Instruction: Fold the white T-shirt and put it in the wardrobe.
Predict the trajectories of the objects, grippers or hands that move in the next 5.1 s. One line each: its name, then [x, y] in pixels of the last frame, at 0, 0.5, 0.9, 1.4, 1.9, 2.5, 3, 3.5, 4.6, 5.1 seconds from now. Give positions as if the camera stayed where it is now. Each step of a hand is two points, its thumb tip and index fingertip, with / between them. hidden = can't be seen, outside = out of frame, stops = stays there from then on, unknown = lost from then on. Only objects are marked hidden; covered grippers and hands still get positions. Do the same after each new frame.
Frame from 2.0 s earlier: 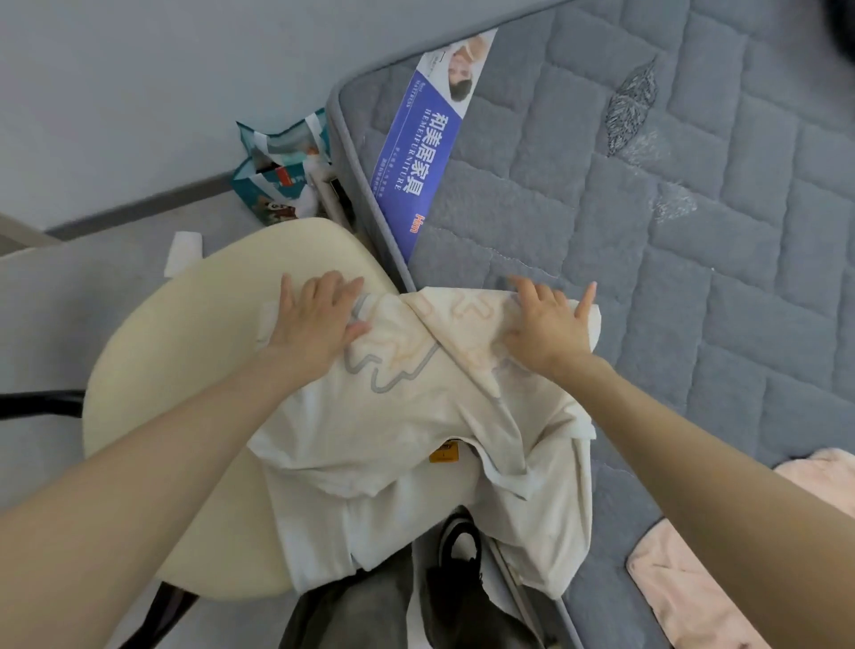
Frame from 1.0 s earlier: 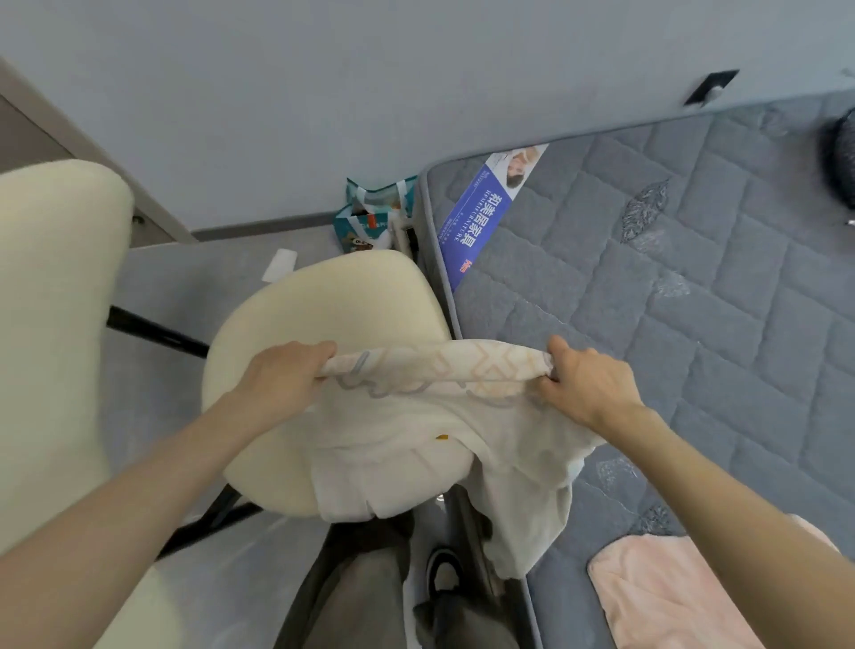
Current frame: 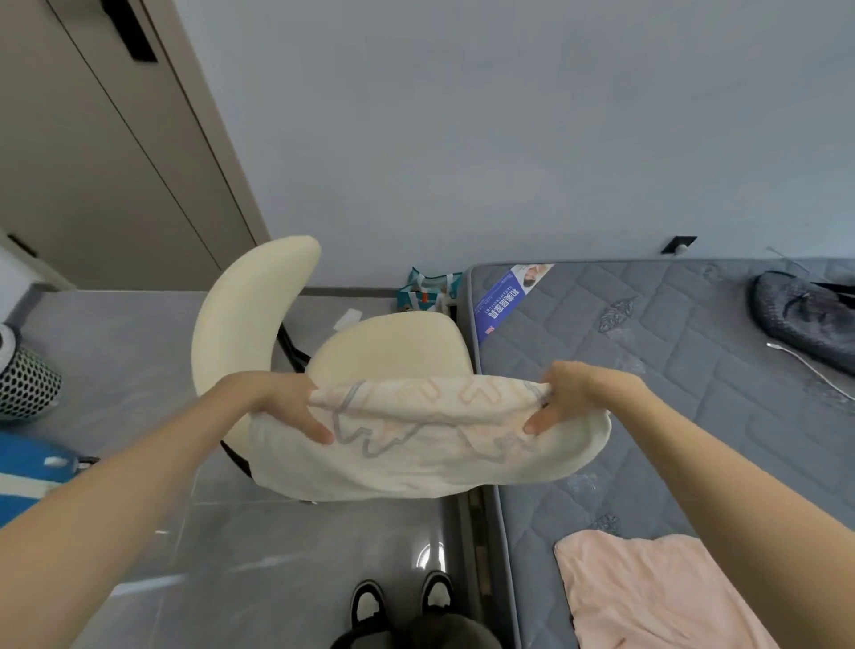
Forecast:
white printed T-shirt: [427, 435] [419, 415] [423, 358] [421, 351] [422, 379] [421, 388] [421, 388] [421, 386] [406, 386] [393, 367]
left hand: [332, 443]/[314, 424] [327, 378]/[323, 363] [337, 305]/[348, 302] [326, 337]/[357, 317] [326, 388]/[355, 373] [421, 387]/[420, 366] [444, 358]/[445, 339] [431, 356]/[423, 354] [403, 344]/[395, 345] [390, 336]/[395, 314]
right hand: [521, 434]/[542, 412] [514, 385]/[519, 373] [508, 302]/[497, 297] [504, 325]/[491, 314] [521, 432]/[495, 409] [440, 388]/[441, 370] [447, 416]/[454, 395] [477, 421]/[464, 400] [449, 370]/[466, 378] [453, 347]/[457, 324]

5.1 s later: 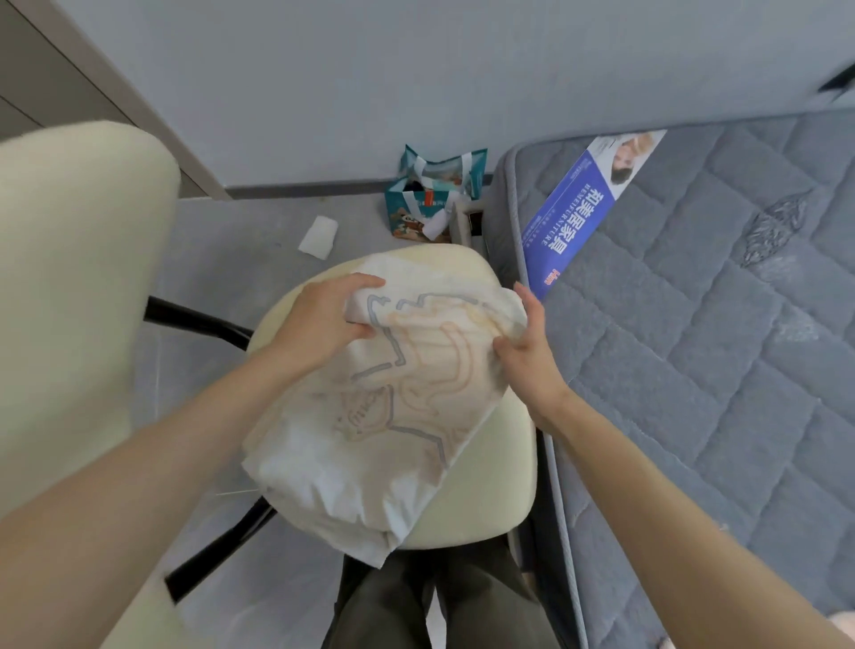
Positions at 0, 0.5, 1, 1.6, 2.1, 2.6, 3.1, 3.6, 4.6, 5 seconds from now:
white printed T-shirt: [387, 395] [363, 210] [398, 351] [406, 422] [404, 416] [402, 419] [413, 444] outside hidden hidden
left hand: [375, 331]/[380, 280] [236, 165]/[201, 140] [337, 421]/[321, 407] [316, 379]/[312, 382] [393, 413]/[386, 373] [362, 407]/[316, 385] [352, 411]/[331, 404] outside unknown
right hand: [501, 345]/[506, 292] [460, 170]/[468, 143] [493, 411]/[499, 397] [451, 367]/[474, 361] [422, 414]/[417, 372] [423, 409]/[464, 358] [439, 414]/[478, 356] outside/[592, 580] unknown

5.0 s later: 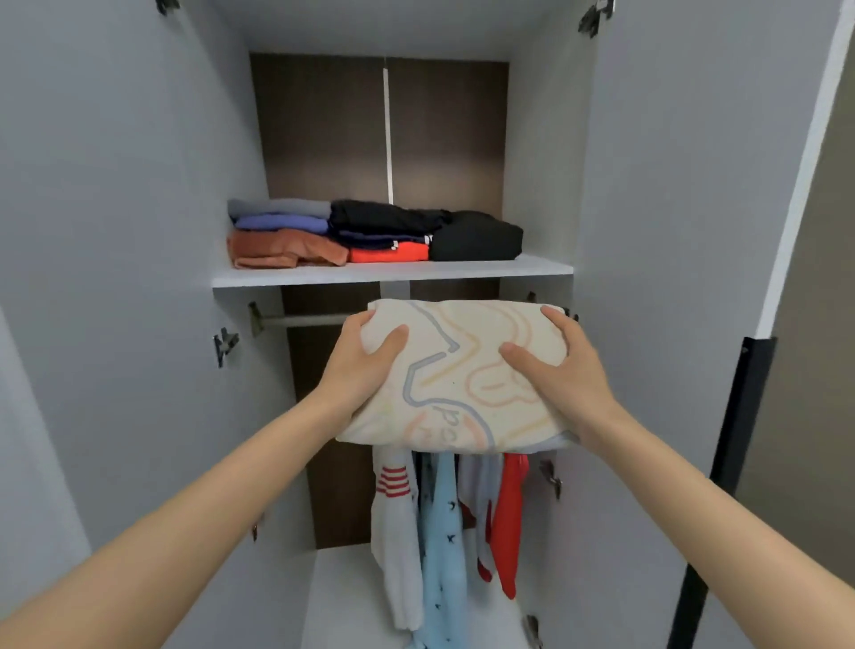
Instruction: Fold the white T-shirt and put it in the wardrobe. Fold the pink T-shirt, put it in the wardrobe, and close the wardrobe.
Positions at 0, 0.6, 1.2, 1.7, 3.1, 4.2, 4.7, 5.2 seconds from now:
white printed T-shirt: [461, 376] [417, 203] [381, 183] [378, 213] [396, 190] hidden hidden hidden
left hand: [401, 323]/[378, 306] [374, 163]/[362, 163] [349, 157]/[340, 157] [363, 193]/[367, 194] [449, 221]/[452, 202] outside unknown
right hand: [505, 340]/[541, 303] [446, 171]/[466, 158] [400, 163]/[420, 155] [386, 195]/[383, 191] [497, 238]/[490, 232] unknown

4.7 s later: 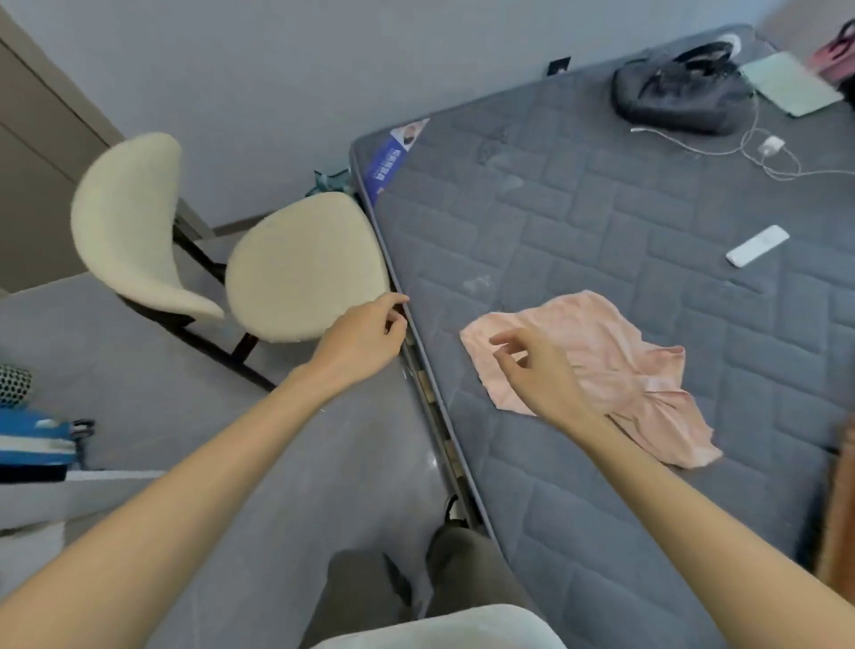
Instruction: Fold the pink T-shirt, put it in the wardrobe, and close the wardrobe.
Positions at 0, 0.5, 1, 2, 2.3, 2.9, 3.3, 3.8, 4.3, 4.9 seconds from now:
pink T-shirt: [594, 375] [594, 375] [594, 375] [546, 420] [553, 420] [553, 420] [558, 419] [559, 377] [544, 356] [536, 334]
left hand: [401, 317]/[407, 294] [517, 364]/[521, 351] [533, 416]/[539, 379] [454, 457]/[449, 465] [468, 428]/[477, 424] [572, 330]/[576, 309] [594, 312]/[596, 309] [551, 251]/[550, 250] [513, 257]/[506, 254] [474, 249]/[464, 244]
right hand: [501, 352]/[489, 343] [598, 405]/[596, 392] [618, 419]/[609, 398] [528, 494]/[521, 493] [554, 463]/[547, 456] [654, 371]/[663, 356] [637, 345]/[645, 349] [572, 286]/[573, 286] [553, 268]/[567, 244] [537, 251]/[537, 252]

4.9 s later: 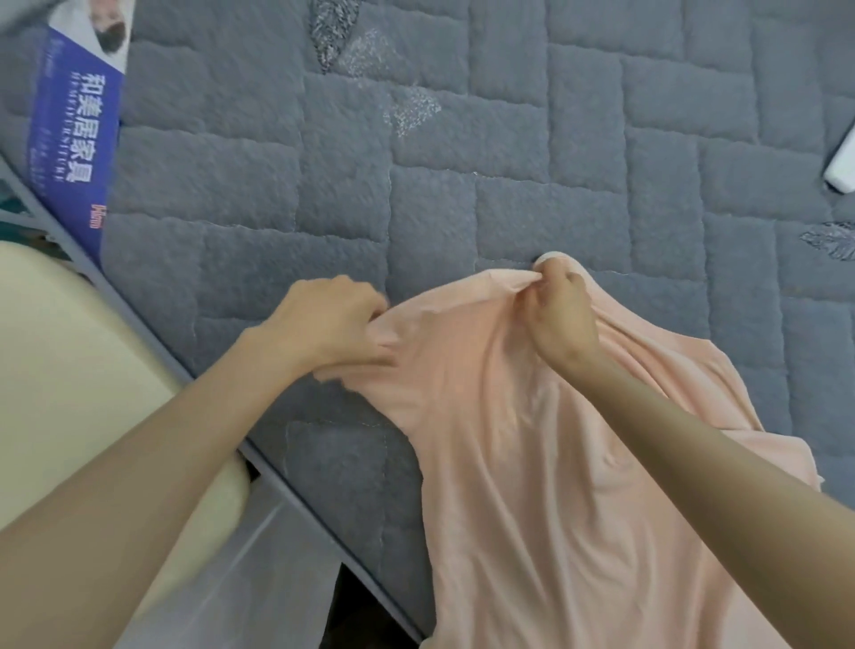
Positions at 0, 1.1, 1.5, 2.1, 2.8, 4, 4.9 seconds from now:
pink T-shirt: [588, 475] [585, 500] [638, 525] [635, 455] [643, 461] [727, 476] [674, 485]
left hand: [404, 342]/[374, 329] [332, 381]/[284, 340] [588, 336]/[605, 297] [621, 267]/[610, 257] [742, 381]/[765, 370] outside [670, 349]/[708, 356]
right hand: [536, 285]/[532, 280] [580, 394]/[579, 352] [757, 397]/[741, 382] [780, 304]/[768, 304] [814, 431]/[812, 445] [849, 427]/[852, 441] [757, 490]/[735, 477]

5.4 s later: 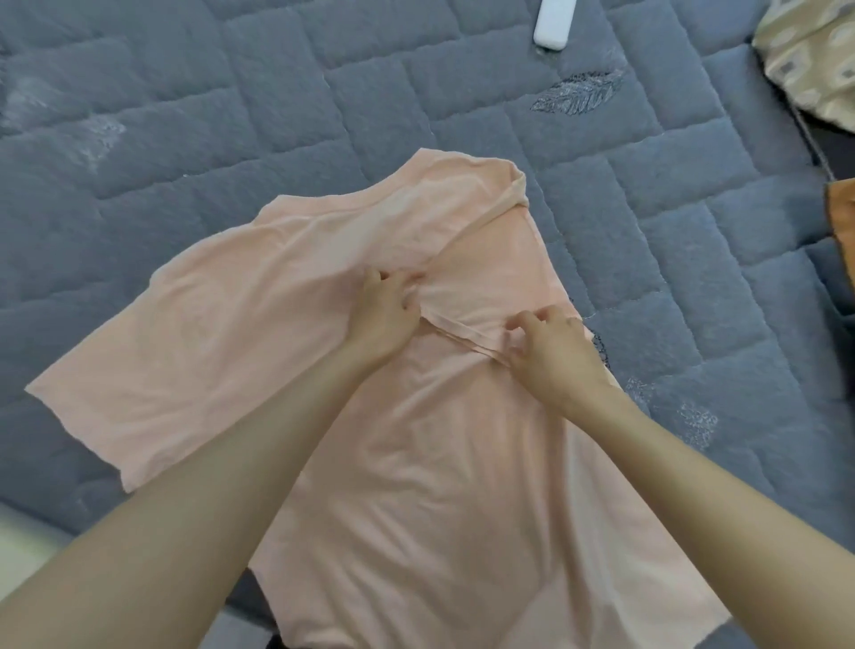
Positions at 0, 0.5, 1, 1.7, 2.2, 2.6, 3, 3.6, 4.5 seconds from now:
pink T-shirt: [421, 408] [372, 433] [305, 425] [398, 415] [407, 384] [405, 374] [410, 423] [464, 513] [345, 385]
left hand: [410, 302]/[423, 273] [130, 429]/[53, 432] [143, 444]/[141, 471] [282, 397]/[282, 388] [281, 280]/[254, 200] [287, 282]/[266, 262] [243, 325]/[281, 291] [328, 455]/[325, 441] [108, 226]/[122, 195]
right hand: [512, 342]/[508, 319] [247, 353]/[230, 331] [100, 357]/[83, 356] [344, 290]/[325, 293] [458, 231]/[446, 164] [458, 243]/[456, 179] [506, 251]/[495, 248] [495, 408]/[518, 407] [429, 182]/[418, 170]

